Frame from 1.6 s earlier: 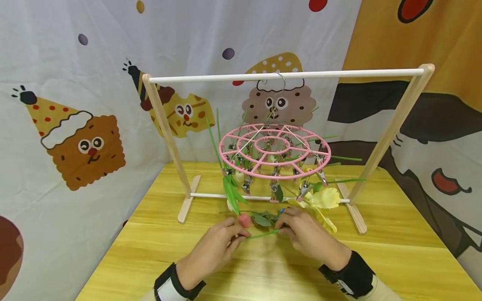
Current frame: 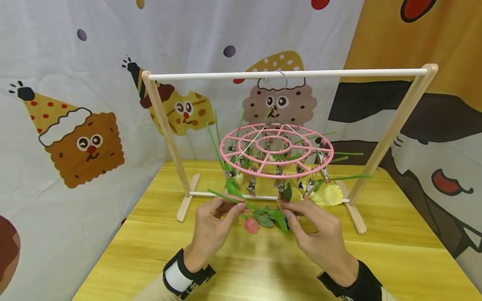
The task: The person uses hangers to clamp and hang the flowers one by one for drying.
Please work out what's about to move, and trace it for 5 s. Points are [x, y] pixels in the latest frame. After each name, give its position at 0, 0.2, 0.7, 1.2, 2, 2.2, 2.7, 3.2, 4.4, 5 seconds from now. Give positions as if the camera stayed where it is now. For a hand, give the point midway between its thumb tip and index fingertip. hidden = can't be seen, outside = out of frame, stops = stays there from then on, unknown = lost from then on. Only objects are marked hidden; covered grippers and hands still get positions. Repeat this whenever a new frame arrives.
pale blue tulip: [261, 210] [260, 210] [261, 206] [264, 206] [266, 203] [267, 202] [267, 202] [270, 203] [270, 201] [274, 200]
left hand: [246, 205] [247, 205] [250, 203] [255, 202] [258, 199] [259, 198] [258, 197] [259, 198] [261, 199] [262, 201]
right hand: [286, 210] [291, 201] [288, 195] [282, 192] [282, 193] [283, 193] [286, 190] stops

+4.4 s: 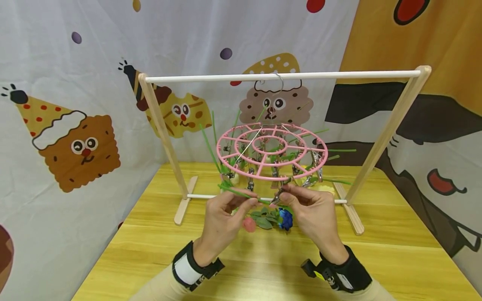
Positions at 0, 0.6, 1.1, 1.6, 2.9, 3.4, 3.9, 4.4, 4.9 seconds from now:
pale blue tulip: [267, 203] [272, 204] [285, 206] [300, 205] [318, 179] stops
blue rose: [267, 220] [267, 220] [267, 220] [267, 220] [269, 220] [268, 220] [268, 221] [273, 232] [283, 241]
left hand: [259, 200] [259, 203] [253, 208] [239, 209] [227, 226] [226, 224] [226, 226] [237, 247] [250, 252]
right hand: [284, 192] [285, 190] [293, 188] [303, 184] [326, 188] [319, 193] [318, 198] [299, 221] [276, 248]

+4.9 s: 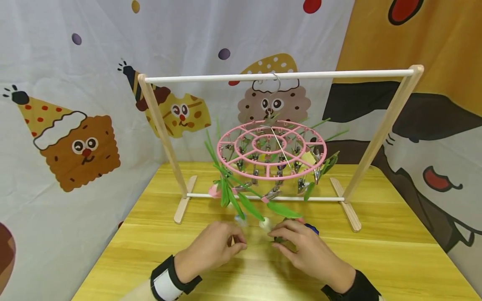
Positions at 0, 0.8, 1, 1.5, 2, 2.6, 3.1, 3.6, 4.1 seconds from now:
blue rose: [280, 237] [276, 238] [280, 238] [288, 227] [280, 215] [278, 209] [279, 207] [279, 206] [281, 210]
left hand: [248, 249] [261, 228] [266, 226] [268, 214] [260, 201] [255, 194] stops
right hand: [274, 245] [279, 242] [281, 238] [295, 195] [283, 190] stops

